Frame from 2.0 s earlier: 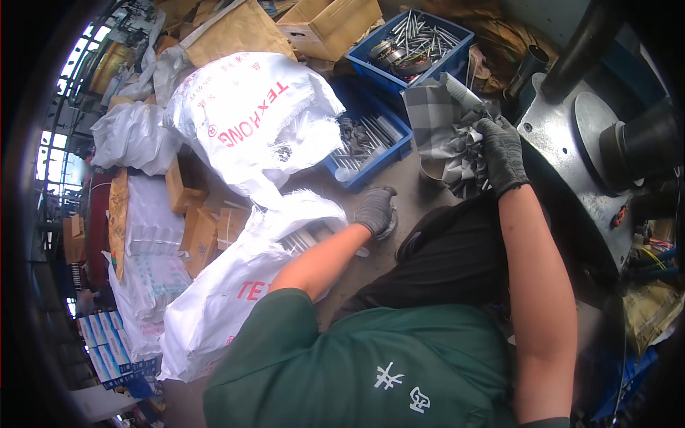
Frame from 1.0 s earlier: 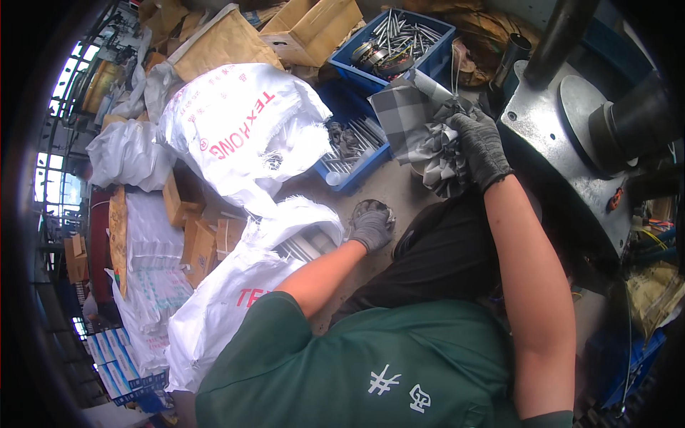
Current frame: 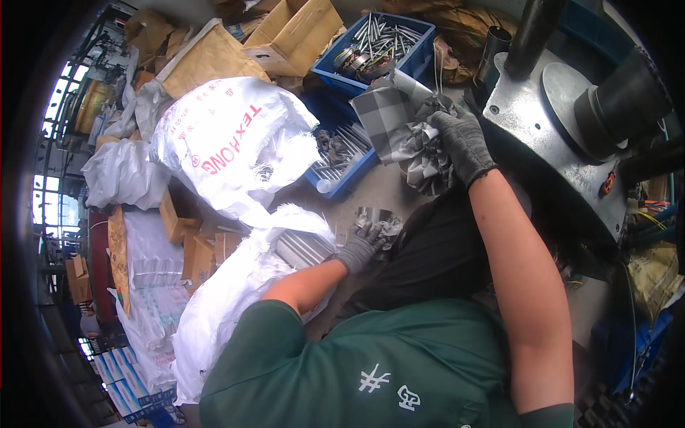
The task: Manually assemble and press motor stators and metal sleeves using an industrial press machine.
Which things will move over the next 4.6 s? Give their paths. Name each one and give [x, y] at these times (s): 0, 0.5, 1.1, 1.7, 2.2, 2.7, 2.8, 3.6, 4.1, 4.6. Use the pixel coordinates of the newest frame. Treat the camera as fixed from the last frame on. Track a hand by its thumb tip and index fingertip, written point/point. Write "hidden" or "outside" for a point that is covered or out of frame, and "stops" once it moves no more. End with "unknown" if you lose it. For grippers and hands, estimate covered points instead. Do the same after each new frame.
bundle of grey checked wrapping cloths: [407, 131] [411, 124] [413, 140] [410, 111] [421, 116] [418, 117] [422, 117] [419, 120] [422, 117] [468, 95]
grey checked cloth piece: [378, 226] [389, 170] hidden hidden hidden hidden hidden hidden hidden hidden
grey striped cloth piece: [303, 249] hidden hidden [287, 243] [360, 223] [365, 219] [369, 217] [366, 234] [373, 209] [407, 187]
steel sleeve: [377, 230] [386, 181] [382, 175] stops
steel sleeve: hidden hidden hidden [284, 248] [359, 228] [364, 224] [368, 222] [366, 238] [372, 215] [407, 194]
left hand: [374, 250]/[384, 236] [373, 165]/[369, 148] [397, 152]/[388, 116] [274, 226]/[278, 218] [358, 210]/[362, 201] [372, 226]/[370, 213] [377, 226]/[370, 201] [369, 246]/[378, 230] [380, 211]/[385, 202] [374, 176]/[368, 170]
right hand: [430, 118]/[426, 111] [441, 109]/[435, 100] [415, 119]/[414, 116] [424, 88]/[426, 88] [438, 94]/[437, 92] [429, 96]/[429, 94] [432, 98]/[432, 95] [433, 99]/[432, 100] [437, 95]/[435, 95] [500, 90]/[480, 82]

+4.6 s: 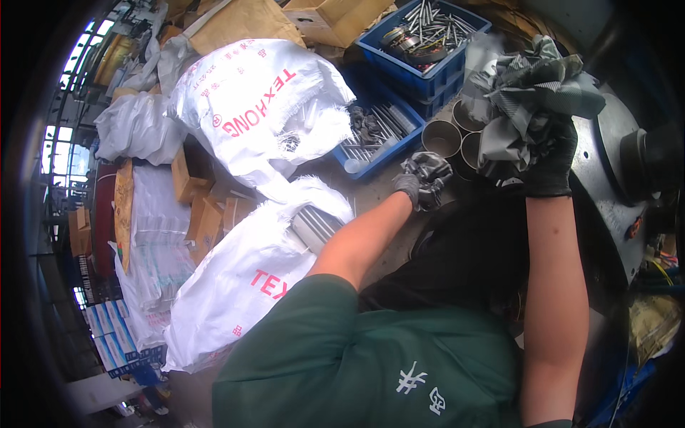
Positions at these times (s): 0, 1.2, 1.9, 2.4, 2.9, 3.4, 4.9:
bundle of grey checked wrapping cloths: [524, 102] [457, 122] [481, 113] [481, 115] [471, 107] [477, 113] [473, 108]
grey striped cloth piece: [317, 228] [317, 228] [352, 228] [401, 208] [391, 196] [392, 193] [404, 183]
steel sleeve: hidden hidden [347, 231] [394, 209] [389, 200] [393, 197] [399, 190]
left hand: [396, 160]/[391, 153] [410, 174]/[406, 136] [351, 191]/[360, 184] [402, 188]/[400, 177] [408, 202]/[389, 185] [416, 192]/[404, 186] [381, 173]/[381, 159]
right hand: [558, 105]/[539, 91] [474, 105]/[470, 99] [510, 89]/[496, 88] [504, 93]/[497, 87] [497, 88]/[485, 83] stops

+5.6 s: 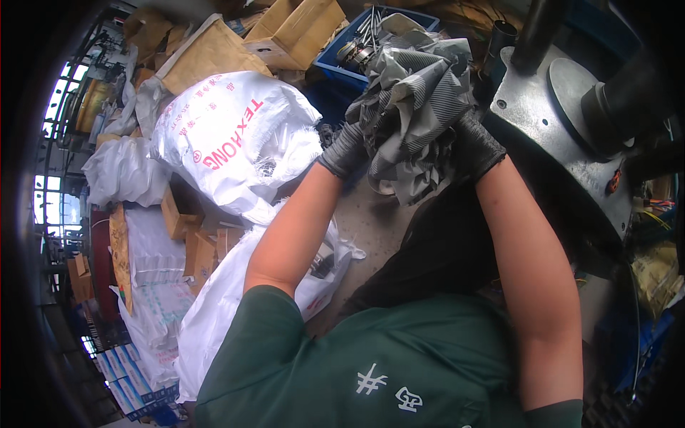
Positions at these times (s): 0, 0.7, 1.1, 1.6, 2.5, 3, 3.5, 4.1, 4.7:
bundle of grey checked wrapping cloths: [412, 116] [440, 88] [436, 91] [431, 97] [436, 99] [436, 95] [433, 93] [427, 95] [434, 98]
grey striped cloth piece: [321, 260] [321, 260] [321, 260] [321, 260] [321, 260] [302, 250] [374, 233] [391, 224] [387, 225]
steel sleeve: [383, 182] [383, 177] [382, 181] [377, 168] [390, 172] stops
steel sleeve: hidden hidden hidden hidden hidden [313, 249] [364, 227] [377, 230] [378, 220]
left hand: [403, 120]/[403, 87] [385, 191]/[364, 182] [377, 202]/[374, 195] [376, 191]/[374, 183] [380, 202]/[380, 200] [322, 259]/[325, 243] [351, 205]/[356, 200] [370, 223]/[374, 220] [392, 234]/[388, 220]
right hand: [426, 96]/[413, 98] [460, 80]/[456, 82] [455, 83]/[444, 85] [449, 87]/[441, 84] [455, 91]/[440, 95] [454, 86]/[446, 84] [453, 84]/[444, 81] [444, 87]/[440, 84] [451, 89]/[445, 91]

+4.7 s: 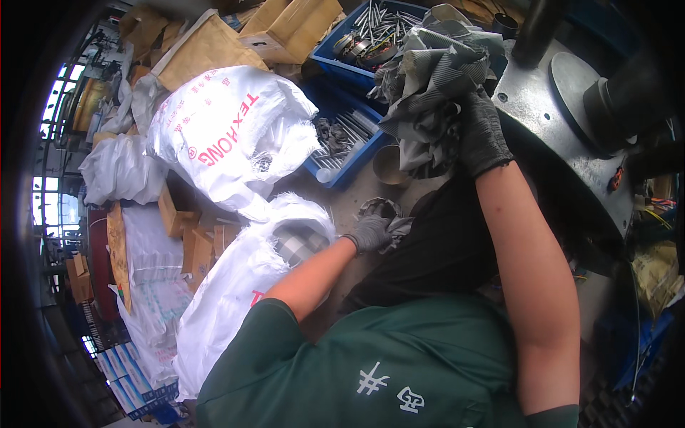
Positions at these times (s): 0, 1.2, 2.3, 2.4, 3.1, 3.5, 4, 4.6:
bundle of grey checked wrapping cloths: [437, 91] [436, 89] [437, 91] [435, 91] [440, 91] [436, 96] [430, 87] [394, 135]
grey striped cloth piece: [387, 223] [379, 221] [388, 220] [387, 220] [390, 209] [377, 241] [365, 208] [339, 214]
left hand: [392, 229]/[388, 215] [373, 231]/[374, 228] [371, 236]/[377, 226] [369, 234]/[373, 224] [384, 207]/[381, 187] [377, 248]/[374, 239] [357, 226]/[348, 209] [391, 144]/[390, 110]
right hand: [454, 82]/[448, 84] [455, 82]/[445, 80] [458, 82]/[448, 83] [458, 82]/[447, 83] [455, 84]/[441, 83] [455, 81]/[446, 81] [451, 79]/[443, 78] [401, 118]/[400, 117]

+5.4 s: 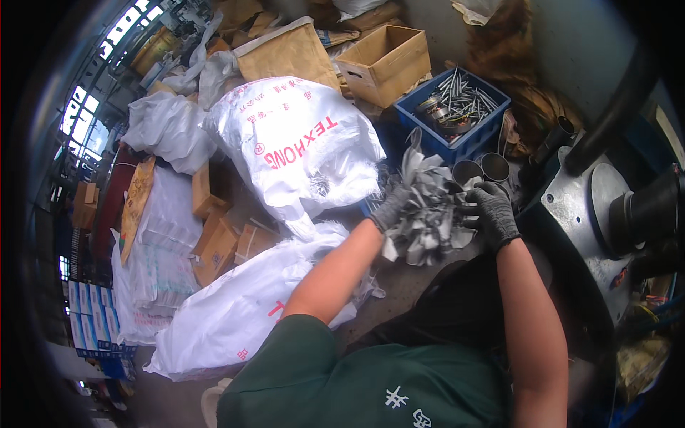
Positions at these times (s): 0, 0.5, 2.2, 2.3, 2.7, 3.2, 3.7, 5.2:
bundle of grey checked wrapping cloths: [428, 209] [339, 212] hidden hidden hidden hidden hidden hidden
white woven TEXHONG sack: [296, 147] [296, 147] [303, 134] [316, 136] [310, 138] [313, 140] [322, 147] [372, 193]
left hand: [426, 174]/[439, 175] [329, 177]/[343, 176] [293, 102]/[305, 97] [310, 97]/[322, 101] [323, 120]/[326, 123] [332, 158]/[330, 148] [334, 160]/[341, 147] [403, 263]/[393, 236]
right hand: [470, 190]/[469, 184] [454, 184]/[449, 180] [382, 195]/[371, 184] [386, 198]/[374, 184] [395, 190]/[385, 176] [390, 206]/[382, 199] [397, 200]/[396, 195] unknown

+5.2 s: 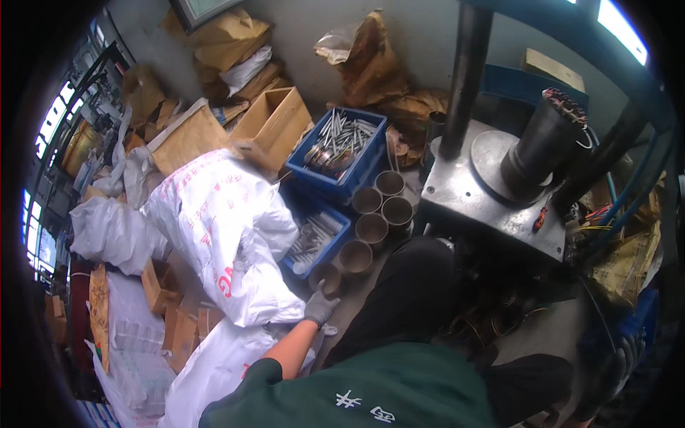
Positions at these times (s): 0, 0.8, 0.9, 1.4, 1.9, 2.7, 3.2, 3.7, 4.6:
steel sleeve: [325, 280] [321, 275] [317, 278] [387, 160] [533, 75] [551, 77] [548, 75] [555, 80] [564, 85]
press control lever: hidden [613, 296] [617, 286] [613, 285] [627, 301] [629, 304] [627, 301] [619, 299] [589, 318]
left hand: [336, 300]/[319, 280] [331, 289]/[319, 288] [324, 285]/[315, 285] [357, 168]/[351, 173] [515, 54]/[509, 54] [562, 52]/[548, 54] [563, 54]/[547, 50] [575, 59]/[559, 50] [498, 190]/[495, 183]
right hand: [613, 352]/[622, 343] [643, 305]/[652, 298] [651, 279]/[659, 273] [655, 273]/[658, 268] [660, 275]/[662, 275] [659, 278]/[658, 274] [657, 279]/[655, 274] [648, 286]/[647, 285] [576, 375]/[577, 371]

